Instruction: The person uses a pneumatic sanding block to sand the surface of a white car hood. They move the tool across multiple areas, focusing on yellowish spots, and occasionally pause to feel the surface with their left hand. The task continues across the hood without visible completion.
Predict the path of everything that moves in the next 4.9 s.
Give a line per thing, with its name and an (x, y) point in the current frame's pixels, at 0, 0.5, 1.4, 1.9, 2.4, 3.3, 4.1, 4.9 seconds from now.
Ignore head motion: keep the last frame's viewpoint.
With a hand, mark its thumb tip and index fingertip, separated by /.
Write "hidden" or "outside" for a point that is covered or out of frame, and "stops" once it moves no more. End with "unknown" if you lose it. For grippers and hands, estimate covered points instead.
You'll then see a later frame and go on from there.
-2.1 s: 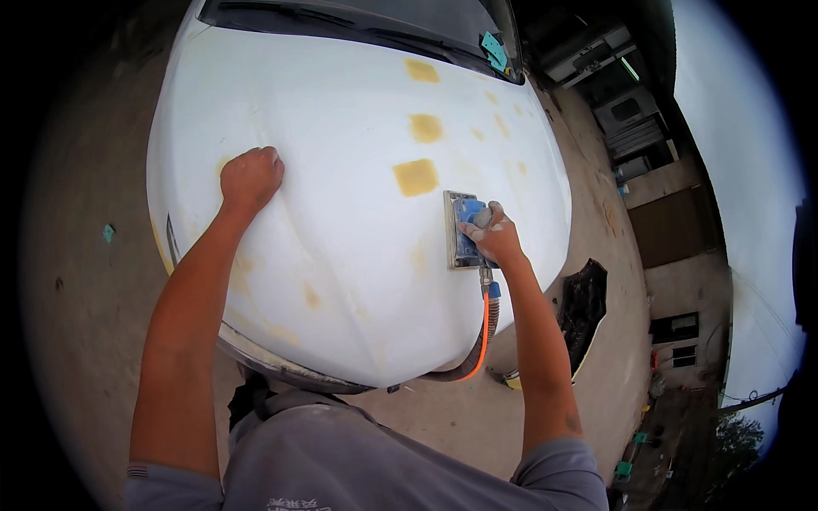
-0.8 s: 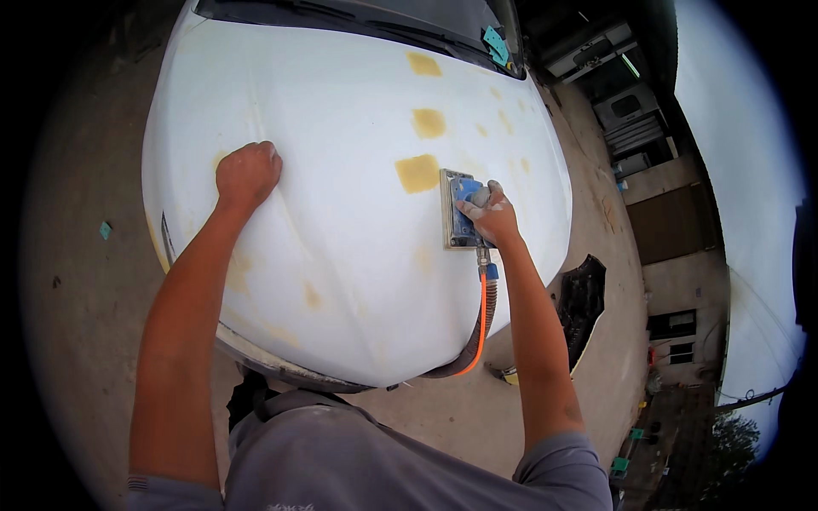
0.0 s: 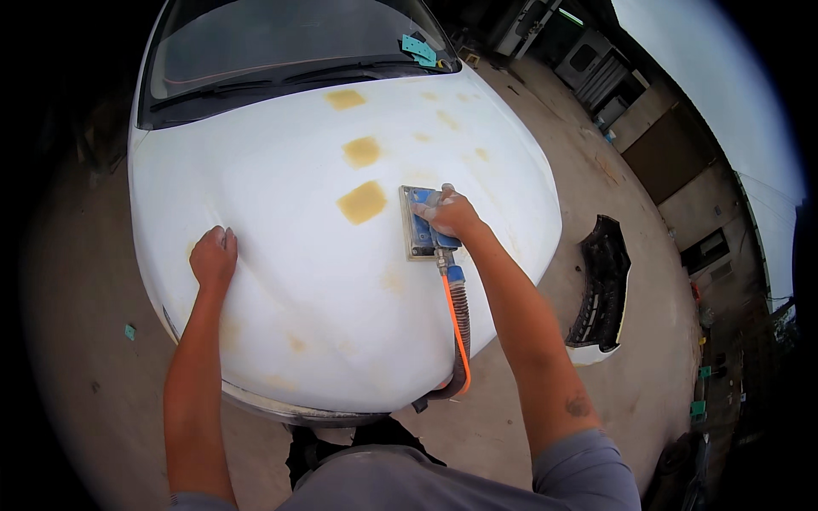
blue pneumatic sanding block: (424, 221) (408, 192) (405, 200) (393, 207) (377, 191) (409, 241) (401, 235) (411, 238)
gray ribbed hose with orange air line: (461, 345) (464, 323) (461, 339) (437, 334) (433, 350) (477, 364) (479, 367) (482, 369)
left hand: (234, 233)/(226, 248) (468, 348)/(445, 324) (476, 405)/(461, 398) (428, 248)/(381, 233) (383, 192)/(354, 171) (413, 244)/(390, 229) (406, 236)/(383, 227) (417, 244)/(391, 228)
right hand: (412, 209)/(444, 201) (402, 175)/(417, 159) (402, 180)/(411, 168) (382, 174)/(380, 182) (444, 204)/(438, 204) (523, 210)/(524, 208) stops

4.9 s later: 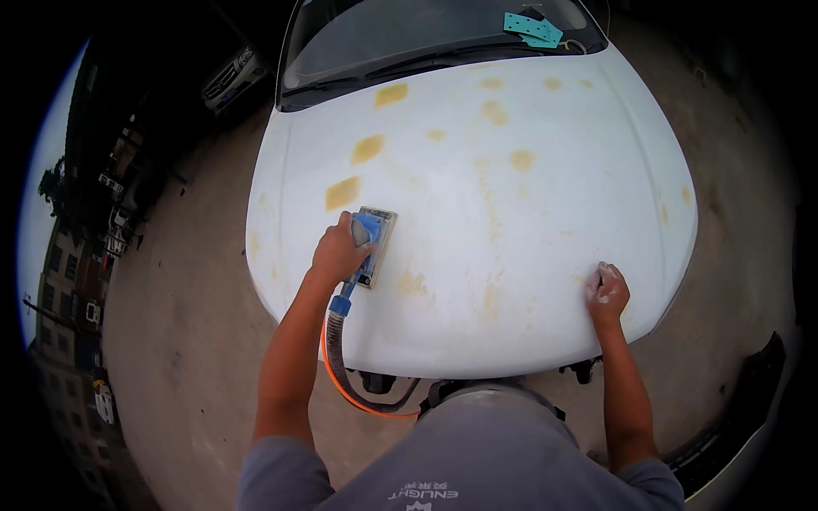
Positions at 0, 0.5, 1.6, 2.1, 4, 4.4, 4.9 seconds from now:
blue pneumatic sanding block: (369, 244) (354, 229) (356, 229) (365, 233) (384, 199) (376, 195) (367, 203)
gray ribbed hose with orange air line: (348, 390) (345, 376) (327, 372) (336, 372) (344, 351) (341, 341) (340, 346)
left hand: (371, 252)/(349, 228) (357, 230)/(335, 212) (355, 236)/(334, 209) (362, 234)/(341, 209) (388, 198)/(361, 179) (378, 190)/(351, 175) (372, 203)/(346, 187)

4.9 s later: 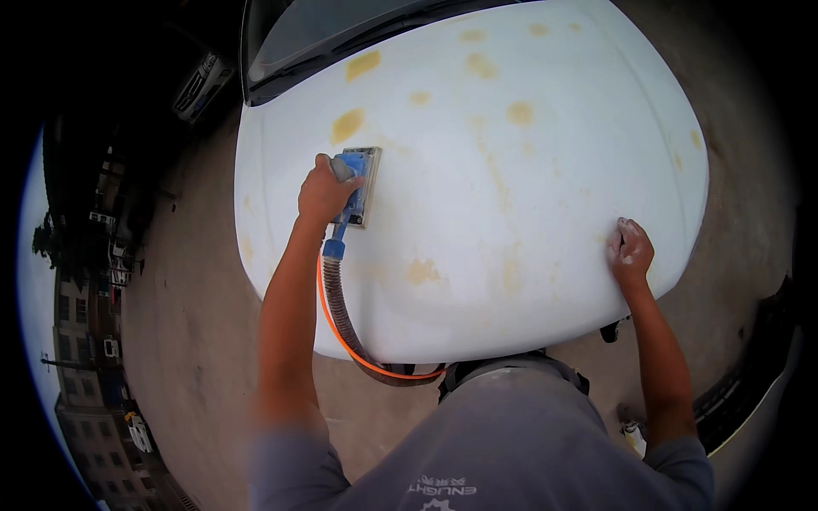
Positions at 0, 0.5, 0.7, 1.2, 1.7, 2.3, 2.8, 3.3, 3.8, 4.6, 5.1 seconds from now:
blue pneumatic sanding block: (353, 184) (348, 226) (340, 222) (348, 235) (348, 232) (344, 219) (333, 205) (341, 200) (348, 200) (316, 184) (333, 180)
gray ribbed hose with orange air line: (350, 345) (344, 369) (336, 367) (346, 380) (346, 375) (341, 367) (337, 354) (337, 351) (336, 344) (327, 337) (337, 338)
left hand: (358, 184)/(326, 171) (351, 233)/(323, 213) (344, 230)/(317, 212) (350, 241)/(324, 222) (349, 238)/(322, 219) (348, 227)/(321, 209) (337, 207)/(310, 191) (342, 202)/(316, 183) (349, 196)/(320, 183) (321, 179)/(293, 172) (334, 176)/(306, 167)

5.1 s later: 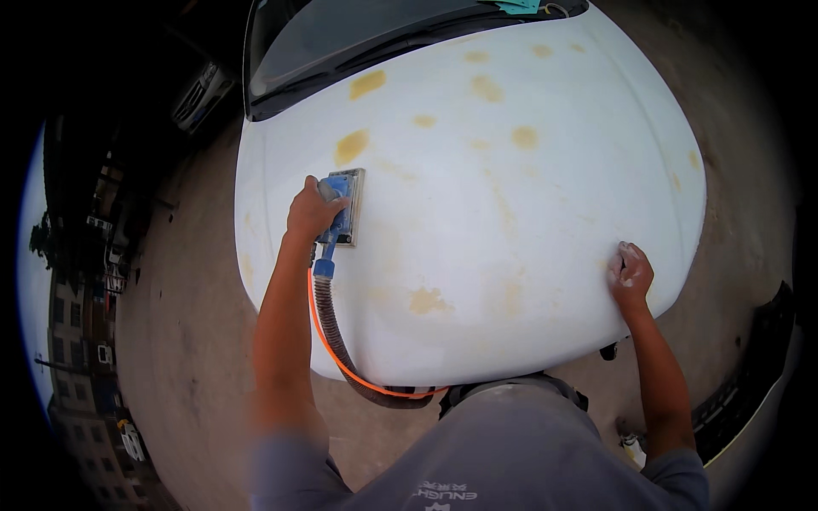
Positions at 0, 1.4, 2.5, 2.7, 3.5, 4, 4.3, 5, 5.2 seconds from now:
blue pneumatic sanding block: (340, 206) (330, 214) (308, 217) (321, 216) (308, 214) (303, 218) (322, 210) (312, 211) (329, 204)
gray ribbed hose with orange air line: (344, 363) (339, 364) (338, 363) (332, 364) (330, 363) (322, 366) (332, 368) stops
left hand: (341, 202)/(312, 191) (332, 211)/(301, 196) (315, 212)/(287, 207) (321, 214)/(294, 204) (316, 208)/(290, 200) (309, 213)/(283, 204) (324, 207)/(296, 196) (319, 206)/(290, 196) (332, 202)/(302, 189)

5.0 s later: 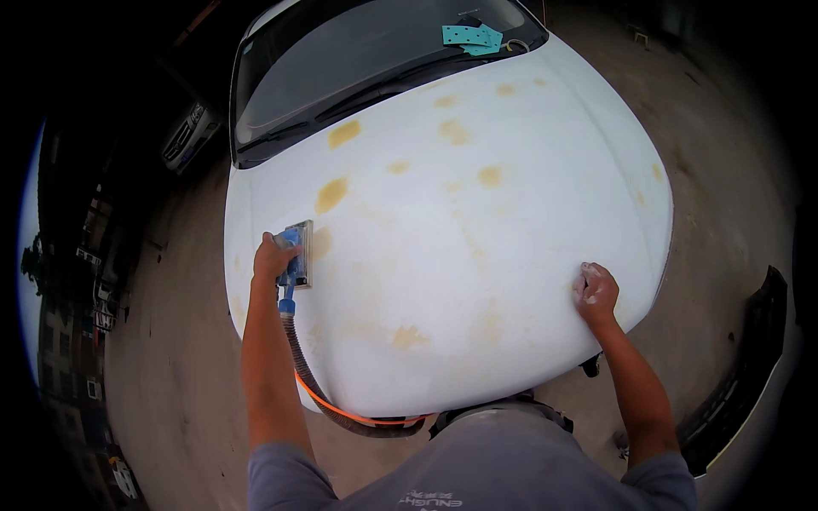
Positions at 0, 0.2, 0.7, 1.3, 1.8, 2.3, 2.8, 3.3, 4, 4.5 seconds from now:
blue pneumatic sanding block: (294, 253) (309, 246) (305, 252) (314, 256) (330, 236) (342, 233) (379, 215) (347, 233) (328, 245) (359, 265)
gray ribbed hose with orange air line: (317, 397) (315, 395) (322, 398) (323, 369) (337, 366) (342, 368) (325, 361) (296, 368) (284, 351) (303, 365)
left hand: (300, 248)/(274, 239) (311, 244)/(285, 233) (309, 250)/(279, 238) (319, 226)/(322, 224) (305, 306)/(300, 300) (348, 422)/(340, 412) (295, 403)/(291, 397) (271, 376)/(266, 366) (270, 361)/(276, 353) (235, 264)/(237, 263)
right hand: (582, 280)/(581, 273) (582, 281)/(582, 278) (574, 277)/(576, 266) (296, 266)/(315, 230) (310, 228)/(335, 213) (319, 219)/(338, 213) (361, 199)/(377, 197) (336, 220)/(351, 220) (317, 231)/(342, 227) (350, 251)/(377, 252)

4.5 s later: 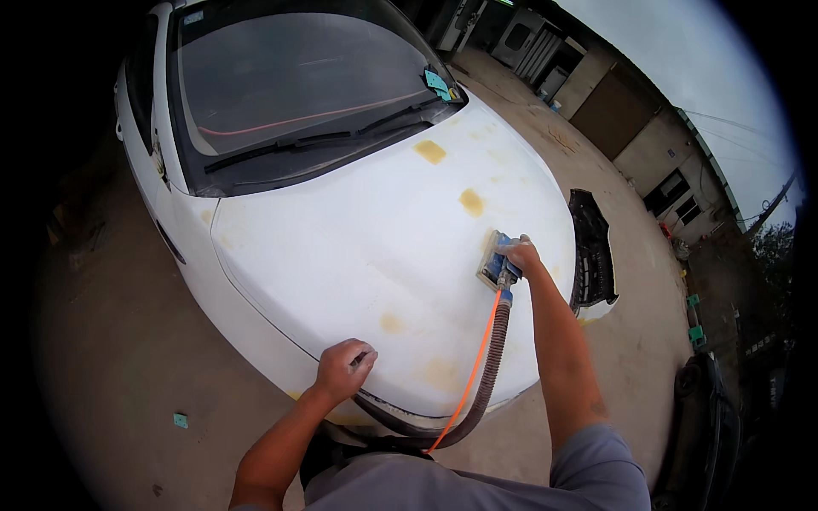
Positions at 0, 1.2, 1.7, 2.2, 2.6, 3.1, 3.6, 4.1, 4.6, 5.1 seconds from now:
gray ribbed hose with orange air line: (483, 391) (526, 382) (532, 375) (536, 364) (539, 362) (535, 367) (530, 369) (526, 372) stops
left hand: (376, 357)/(372, 355) (393, 232)/(388, 232) stops
right hand: (498, 252)/(513, 243) (502, 266)/(524, 246) (506, 260)/(526, 242) (507, 262)/(525, 241) (508, 251)/(526, 235) (503, 255)/(521, 241) (502, 257)/(519, 247) (501, 255)/(521, 244) (504, 237)/(526, 234) (504, 229)/(527, 228)

